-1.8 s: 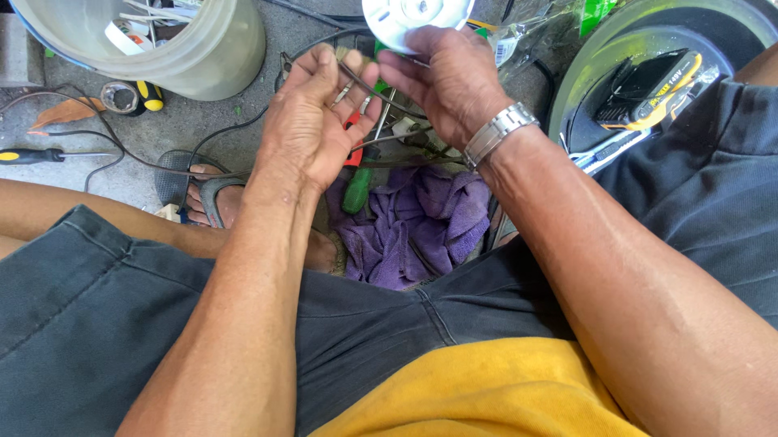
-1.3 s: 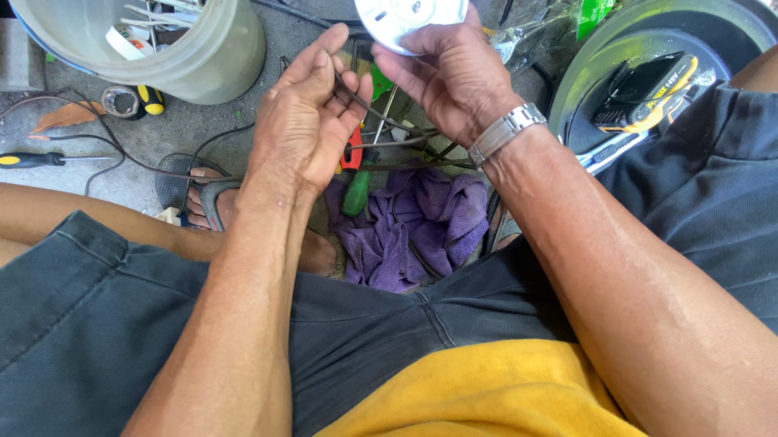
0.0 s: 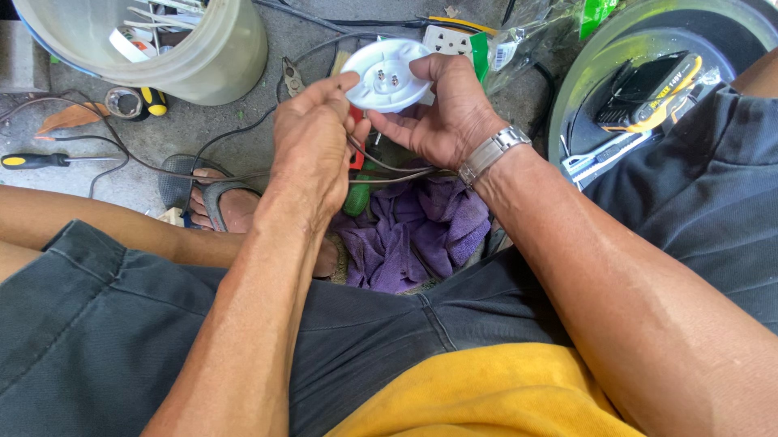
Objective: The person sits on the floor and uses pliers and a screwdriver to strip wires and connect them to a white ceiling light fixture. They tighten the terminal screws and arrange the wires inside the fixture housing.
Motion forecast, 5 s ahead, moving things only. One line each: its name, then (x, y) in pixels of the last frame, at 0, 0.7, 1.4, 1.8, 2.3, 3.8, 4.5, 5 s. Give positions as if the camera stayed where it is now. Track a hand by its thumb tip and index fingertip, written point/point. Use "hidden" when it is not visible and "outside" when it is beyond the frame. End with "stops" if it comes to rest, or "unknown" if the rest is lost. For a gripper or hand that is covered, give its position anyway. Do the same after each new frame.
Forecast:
white round ceiling light fixture: (387, 75) (398, 57) (396, 43) (401, 34) (417, 35) (416, 38) (404, 48) (389, 72)
brown electrical wire: (377, 161) (376, 163) (379, 169) (401, 155) (404, 179) (392, 184) (390, 180) (395, 167)
left hand: (341, 88)/(357, 75) (359, 86)/(362, 86) (356, 89)/(352, 88) (370, 103)/(349, 91) (375, 112)/(367, 106) (353, 90)/(336, 82) (346, 92)/(344, 95) (355, 89)/(353, 78)
right hand: (416, 64)/(392, 67) (399, 62)/(391, 56) (373, 74)/(407, 34) (380, 73)/(397, 37) (393, 76)/(424, 20) (385, 78)/(423, 31) (391, 66)/(390, 51) (422, 64)/(392, 67)

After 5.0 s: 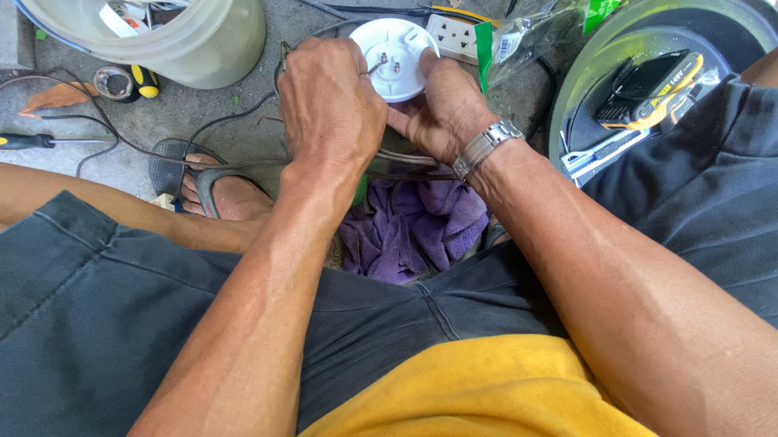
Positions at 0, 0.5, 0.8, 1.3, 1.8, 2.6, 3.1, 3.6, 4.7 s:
white round ceiling light fixture: (394, 59) (382, 61) (380, 61) (379, 55) (376, 56) (371, 54) (375, 51) (373, 54) (371, 57)
brown electrical wire: (399, 157) (395, 160) (395, 160) (390, 162) (388, 170) (387, 176) (383, 177) (380, 183) (375, 181)
left hand: (360, 74)/(358, 63) (356, 84)/(353, 83) (358, 83)/(353, 79) (355, 78)/(357, 77) (357, 81)/(346, 77) (365, 96)/(343, 74) (356, 80)/(358, 77) (367, 80)/(358, 60) (357, 79)/(355, 70)
right hand: (428, 52)/(398, 54) (413, 62)/(384, 64) (410, 69)/(386, 69) (401, 68)/(387, 72) (386, 80)/(382, 69) (376, 91)/(377, 64) (377, 89)/(383, 54) (360, 93)/(379, 48) (361, 102)/(375, 64)

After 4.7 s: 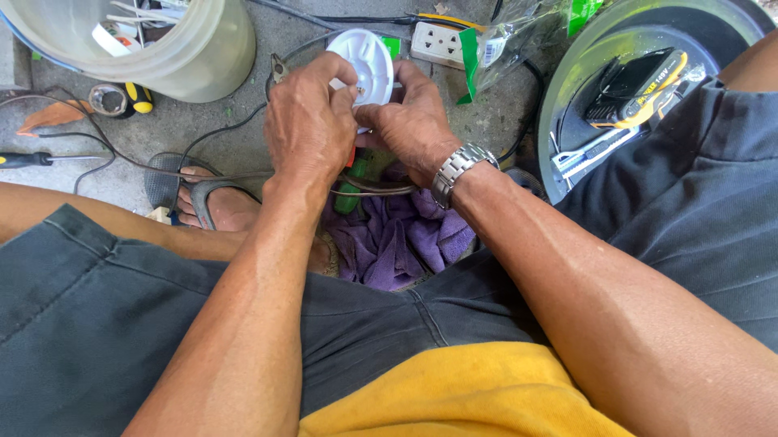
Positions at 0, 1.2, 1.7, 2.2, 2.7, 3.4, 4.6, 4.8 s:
white round ceiling light fixture: (363, 68) (377, 85) (407, 52) (399, 54) (405, 47) (399, 47) (405, 42) (404, 43)
brown electrical wire: (371, 188) (376, 189) (370, 180) (370, 179) (379, 178) (376, 175) (399, 171) (401, 176)
left hand: (350, 90)/(348, 82) (346, 112)/(349, 90) (355, 108)/(346, 88) (357, 110)/(349, 93) (359, 97)/(358, 100) (366, 103)/(365, 111) (383, 115)/(372, 122) (364, 131)/(372, 139)
right hand: (355, 112)/(368, 75) (374, 111)/(383, 81) (384, 83)/(419, 54) (379, 87)/(409, 52) (380, 90)/(411, 42) (370, 94)/(412, 26) (380, 100)/(418, 29) (380, 96)/(416, 31)

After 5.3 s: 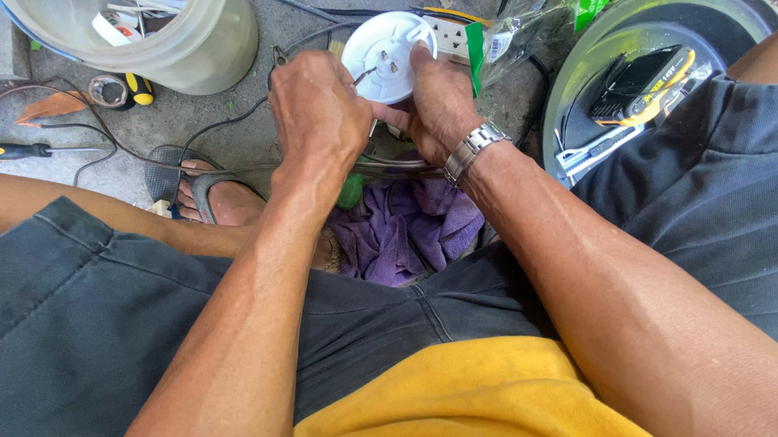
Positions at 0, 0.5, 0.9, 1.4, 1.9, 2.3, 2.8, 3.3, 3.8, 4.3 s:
white round ceiling light fixture: (388, 57) (382, 70) (380, 75) (380, 75) (380, 67) (388, 62) (389, 95) (388, 91) (387, 84) (383, 75)
left hand: (350, 87)/(347, 83) (350, 87)/(346, 79) (356, 91)/(347, 78) (356, 91)/(354, 87) (353, 95)/(354, 88) (355, 86)/(366, 69) (367, 105)/(372, 92) (369, 117)/(375, 97) (367, 110)/(376, 93) (367, 93)/(358, 91)
right hand: (423, 43)/(402, 55) (416, 54)/(391, 66) (413, 59)/(388, 70) (413, 58)/(388, 71) (409, 64)/(392, 70) (418, 55)/(392, 61) (422, 72)/(385, 86) (418, 72)/(385, 83) (417, 67)/(388, 77) (409, 62)/(387, 73)

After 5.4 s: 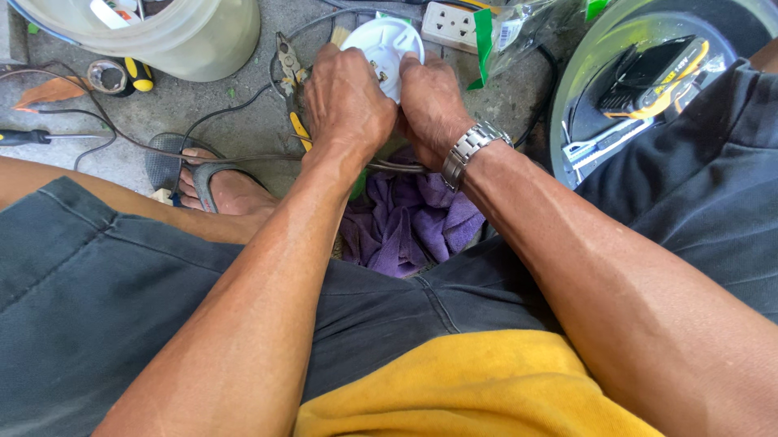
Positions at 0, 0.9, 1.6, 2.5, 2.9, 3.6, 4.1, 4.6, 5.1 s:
white round ceiling light fixture: (385, 55) (392, 47) (388, 57) (378, 58) (377, 74) (398, 89) (381, 66) (375, 68) (379, 57)
brown electrical wire: (389, 166) (389, 160) (374, 163) (380, 179) (374, 179) (381, 162) (374, 157) (383, 128) (390, 126)
left hand: (381, 81)/(363, 75) (367, 79)/(368, 63) (345, 59)/(356, 57) (368, 62)/(357, 71) (355, 51)/(348, 78) (371, 51)/(372, 30) (353, 53)/(354, 49) (358, 62)/(356, 49) (361, 55)/(356, 66)
right hand: (406, 52)/(390, 57) (407, 59)/(398, 43) (415, 30)/(386, 47) (392, 30)/(366, 59) (400, 29)/(372, 61) (439, 70)/(399, 93) (403, 41)/(391, 57) (378, 59)/(382, 2) (389, 68)/(363, 66)

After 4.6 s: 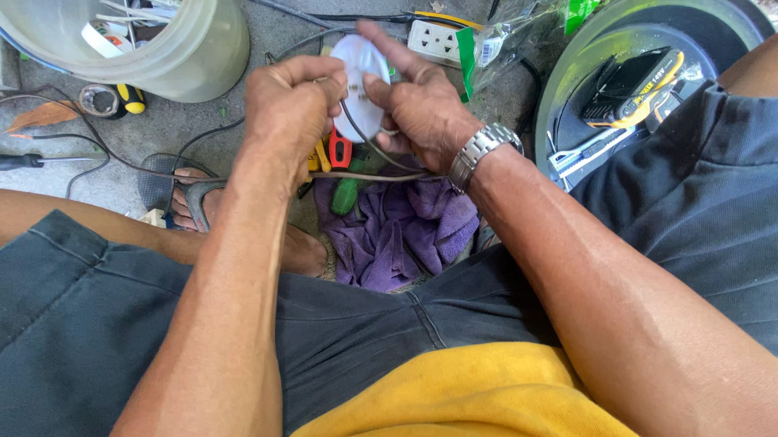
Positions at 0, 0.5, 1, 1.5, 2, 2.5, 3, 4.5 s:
white round ceiling light fixture: (360, 87) (364, 77) (364, 59) (391, 62) (399, 64) (407, 61) (402, 55) (404, 50)
brown electrical wire: (371, 144) (377, 143) (379, 165) (394, 177) (385, 204) (390, 209) (390, 213) (390, 201)
left hand: (343, 82)/(342, 70) (346, 75)/(342, 85) (355, 67)/(364, 79) (379, 112)/(389, 127) (376, 105)/(379, 117) (376, 109)/(370, 121) (390, 107)/(379, 127) (369, 100)/(386, 119)
right hand: (362, 79)/(365, 24) (374, 87)/(349, 85) (369, 78)/(362, 85) (380, 106)/(374, 111) (398, 97)/(384, 100) (391, 101)/(389, 106) (389, 109)/(389, 113) (387, 89)/(387, 103)

